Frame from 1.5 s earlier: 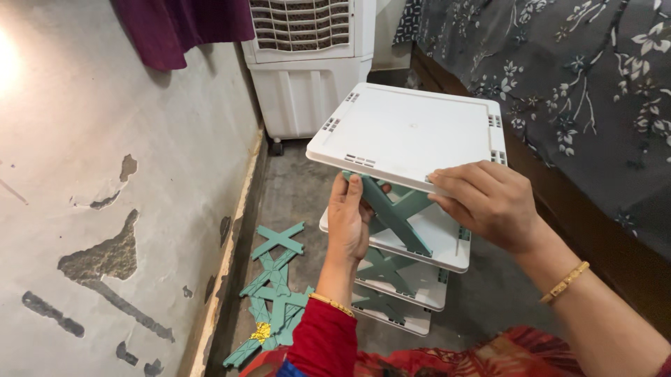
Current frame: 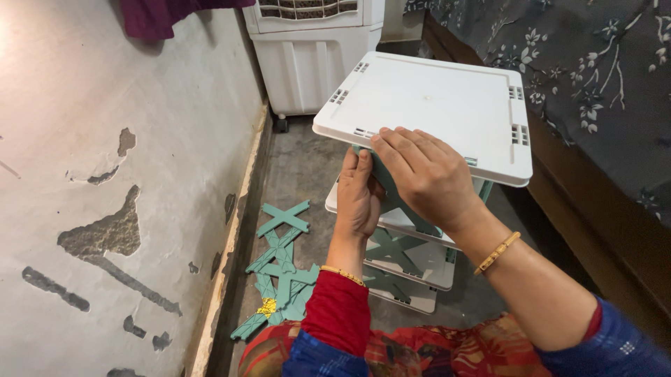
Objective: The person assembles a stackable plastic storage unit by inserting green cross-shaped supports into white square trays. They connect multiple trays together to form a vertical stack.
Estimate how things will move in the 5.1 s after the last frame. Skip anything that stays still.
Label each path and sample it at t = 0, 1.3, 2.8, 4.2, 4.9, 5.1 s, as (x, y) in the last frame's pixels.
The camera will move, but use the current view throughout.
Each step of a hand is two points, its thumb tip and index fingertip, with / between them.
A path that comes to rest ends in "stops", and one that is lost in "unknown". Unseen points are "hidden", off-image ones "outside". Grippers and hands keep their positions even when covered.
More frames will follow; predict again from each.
white square plastic tray: (427, 107) (429, 90) (431, 99) (430, 97) (437, 92) (444, 97)
green cross-shaped support: (396, 201) (400, 191) (422, 176) (425, 195) (426, 175) (433, 175)
left hand: (362, 151)/(373, 138) (368, 154)/(367, 138) (465, 175)/(422, 152) (451, 172)/(435, 152) (455, 172)/(431, 153) (468, 170)/(445, 149)
right hand: (389, 157)/(378, 135) (409, 104)/(406, 103) (474, 167)/(480, 145) (469, 169)/(488, 163) (471, 159)/(492, 152) (472, 161)/(494, 155)

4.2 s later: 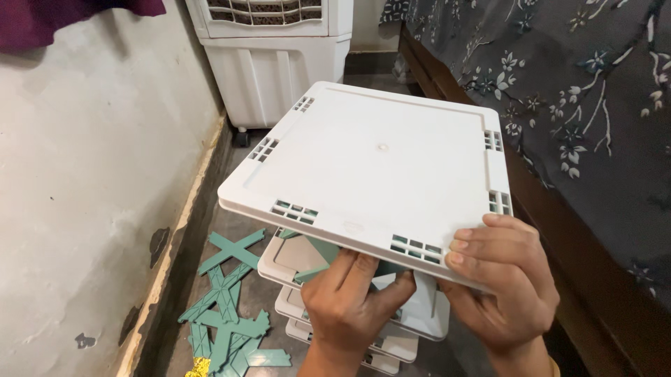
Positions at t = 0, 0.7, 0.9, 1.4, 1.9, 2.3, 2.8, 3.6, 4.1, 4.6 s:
white square plastic tray: (377, 159) (382, 158) (390, 169) (437, 203) (440, 237) (438, 210) (422, 198) (440, 195) (425, 174) hidden
green cross-shaped support: (380, 268) (381, 245) (387, 252) (390, 304) (390, 304) (390, 304) (390, 304) (390, 304) (368, 261) (320, 268)
stack of white trays with green supports: (351, 298) (351, 298) (351, 298) (351, 298) (351, 298) (351, 298) (351, 298) (351, 298) (376, 294) (352, 291)
left hand: (405, 262)/(382, 236) (410, 267)/(374, 242) (425, 274)/(389, 251) (430, 266)/(434, 233) (423, 250)/(412, 220) (411, 237)/(425, 225) (407, 254)/(423, 230) (409, 244)/(429, 220) (407, 203)/(423, 187) unknown
right hand: (429, 265)/(454, 261) (430, 254)/(458, 253) (430, 259)/(461, 260) (463, 261)/(475, 264) (458, 272)/(464, 262) (450, 248)/(459, 244) (428, 268)/(454, 261) (441, 336)/(444, 319) (413, 303)/(417, 283) (414, 316)/(407, 297)

